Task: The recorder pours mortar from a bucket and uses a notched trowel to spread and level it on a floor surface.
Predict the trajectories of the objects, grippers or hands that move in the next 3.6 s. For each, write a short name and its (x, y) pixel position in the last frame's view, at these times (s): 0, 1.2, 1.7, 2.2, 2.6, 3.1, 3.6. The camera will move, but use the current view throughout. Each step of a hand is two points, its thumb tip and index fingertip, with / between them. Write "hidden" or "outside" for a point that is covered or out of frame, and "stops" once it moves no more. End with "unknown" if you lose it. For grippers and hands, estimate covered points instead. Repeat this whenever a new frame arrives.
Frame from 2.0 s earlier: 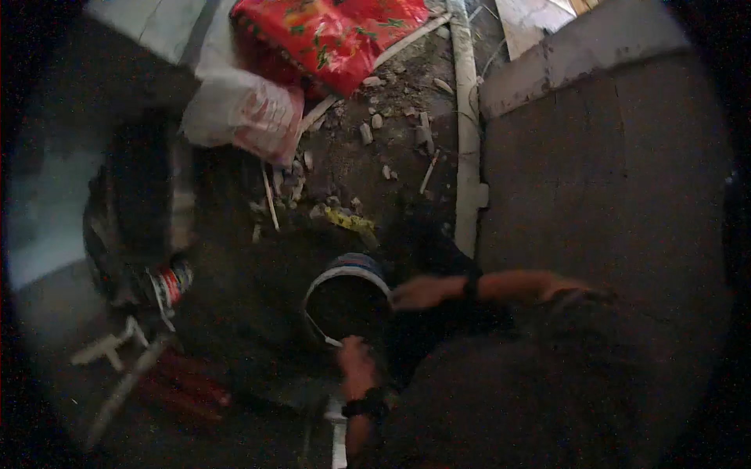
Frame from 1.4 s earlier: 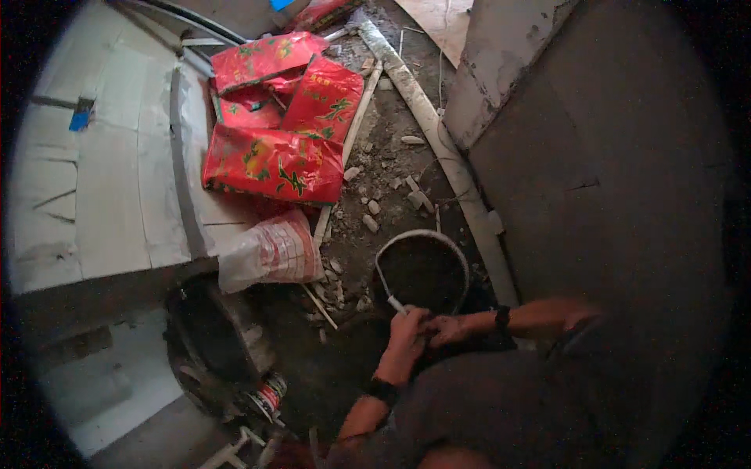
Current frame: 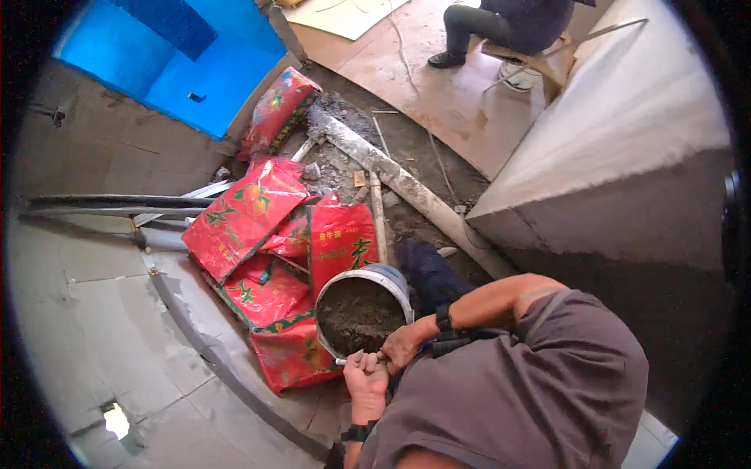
white and blue plastic bucket: (365, 311) (319, 32) outside outside outside outside outside
left hand: (360, 351)/(358, 366) (297, 44)/(288, 48) outside outside outside outside outside
right hand: (399, 373)/(394, 363) (320, 61)/(318, 67) outside outside outside outside outside

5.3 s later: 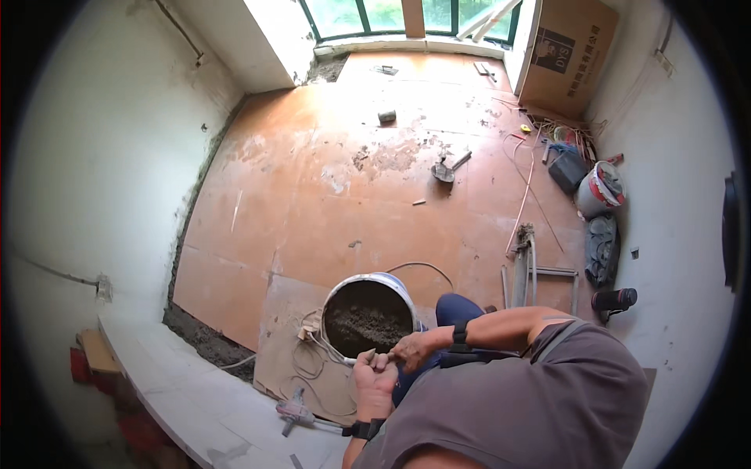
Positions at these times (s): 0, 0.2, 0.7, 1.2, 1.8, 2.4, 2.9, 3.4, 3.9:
white and blue plastic bucket: (368, 315) (354, 282) (317, 169) (307, 103) (308, 75) (323, 52) (314, 60) (311, 72) (310, 62)
left hand: (367, 354)/(364, 369) (349, 312)/(345, 327) (303, 193)/(299, 205) (301, 115)/(296, 121) (301, 77)/(296, 78) (314, 53)/(311, 53) (307, 59)/(303, 58) (300, 71)/(296, 70) (305, 62)/(302, 62)
right hand: (406, 373)/(398, 364) (383, 337)/(375, 332) (333, 221)/(334, 218) (321, 123)/(320, 127) (306, 85)/(305, 90) (309, 61)/(312, 65) (305, 65)/(305, 69) (301, 72)/(302, 74) (306, 63)/(308, 66)

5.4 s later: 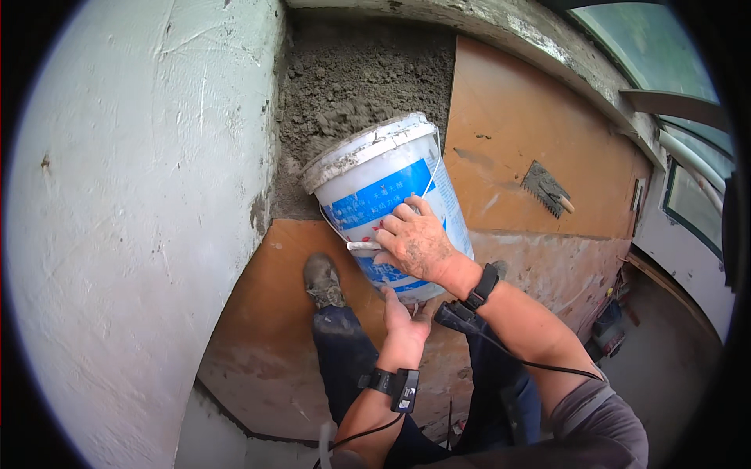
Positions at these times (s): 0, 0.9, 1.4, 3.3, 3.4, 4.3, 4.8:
white and blue plastic bucket: (387, 202) (366, 167) (365, 175) (360, 294) (367, 296) (593, 279) (586, 264)
left hand: (383, 284)/(406, 282) (346, 247)/(363, 248) (351, 256)/(367, 250) (342, 398)/(359, 383) (343, 398)/(360, 383) (299, 429)/(313, 412) (293, 446)/(293, 432)
right hand: (381, 249)/(387, 237) (332, 146)/(346, 141) (339, 171)/(359, 163) outside/(408, 462) outside (630, 313)/(619, 320) (624, 295)/(614, 303)

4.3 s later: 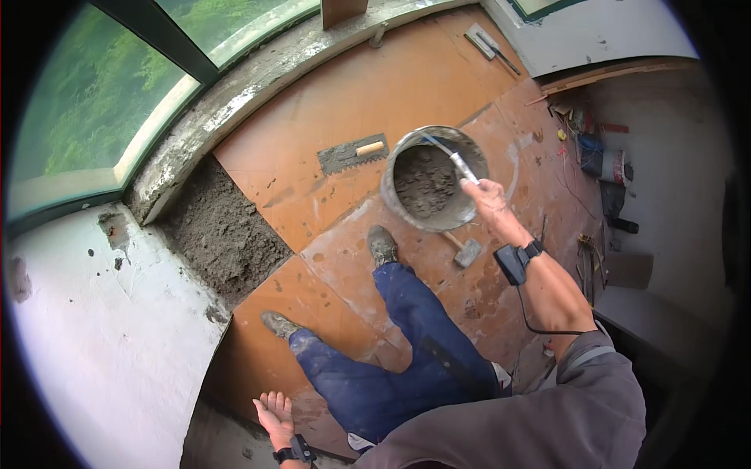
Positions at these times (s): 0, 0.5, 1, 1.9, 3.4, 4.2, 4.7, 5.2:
white and blue plastic bucket: (433, 178) (478, 149) (469, 149) stops
notched trowel with wooden handle: (353, 154) (353, 154) (353, 154) (305, 173) (198, 212) (230, 172) (263, 230) (287, 236)
left hand: (252, 399)/(264, 391) (255, 411)/(266, 409) (203, 388)/(207, 397) (188, 391)/(189, 391) (214, 411)/(201, 404) (202, 407)/(198, 396) (190, 397)/(198, 401) (189, 394)/(186, 398)
right hand: (464, 182)/(469, 194) (522, 144)/(525, 157) (423, 180)/(430, 171) (312, 178)/(322, 171) (210, 215)/(207, 213) (239, 172)/(239, 162) (275, 223)/(274, 218) (300, 236)/(301, 232)

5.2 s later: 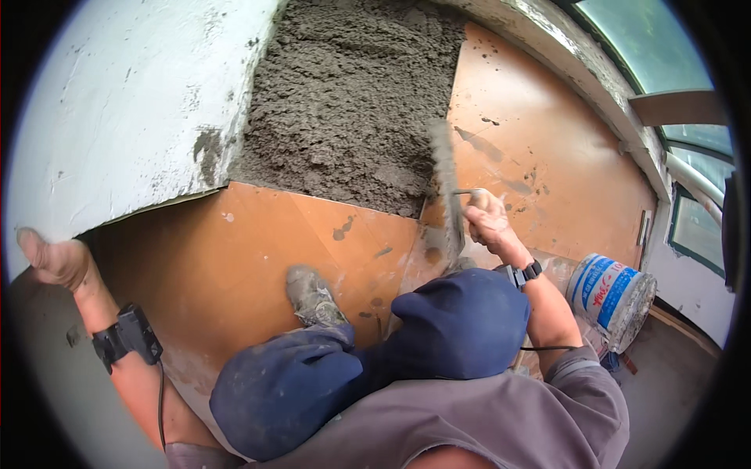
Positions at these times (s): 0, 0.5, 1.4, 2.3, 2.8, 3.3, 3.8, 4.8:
notched trowel with wooden handle: (447, 193) (308, 177) (312, 243) (334, 67) (309, 13) (327, 18) (269, 60) (251, 115)
left hand: (32, 221)/(26, 220) (42, 227)/(43, 198) unknown
right hand: (466, 214)/(469, 210) (331, 179)/(337, 175) (330, 238)/(334, 233) (355, 70)/(360, 70) (317, 21)/(323, 24) (337, 27)/(339, 32) (293, 56)/(287, 73) (266, 130)/(270, 142)

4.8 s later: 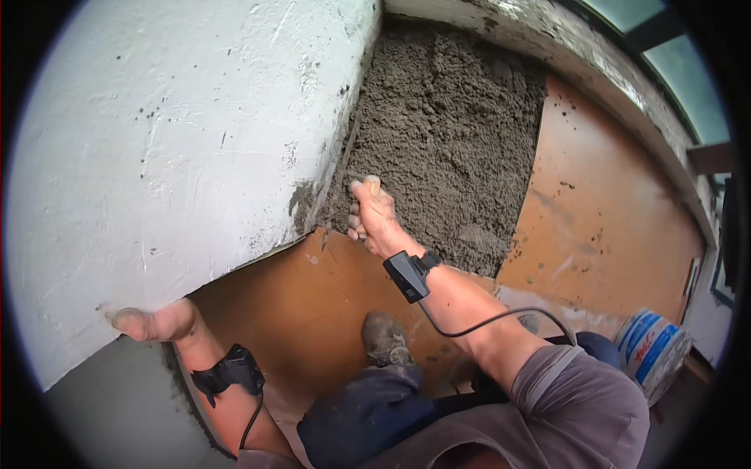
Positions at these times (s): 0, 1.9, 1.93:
notched trowel with wooden handle: (344, 174) (344, 121) (349, 119)
left hand: (124, 327)/(107, 263) (142, 321)/(115, 250) (143, 320)/(115, 248)
right hand: (359, 190)/(362, 201) (347, 146)/(355, 147) (351, 151)/(358, 151)

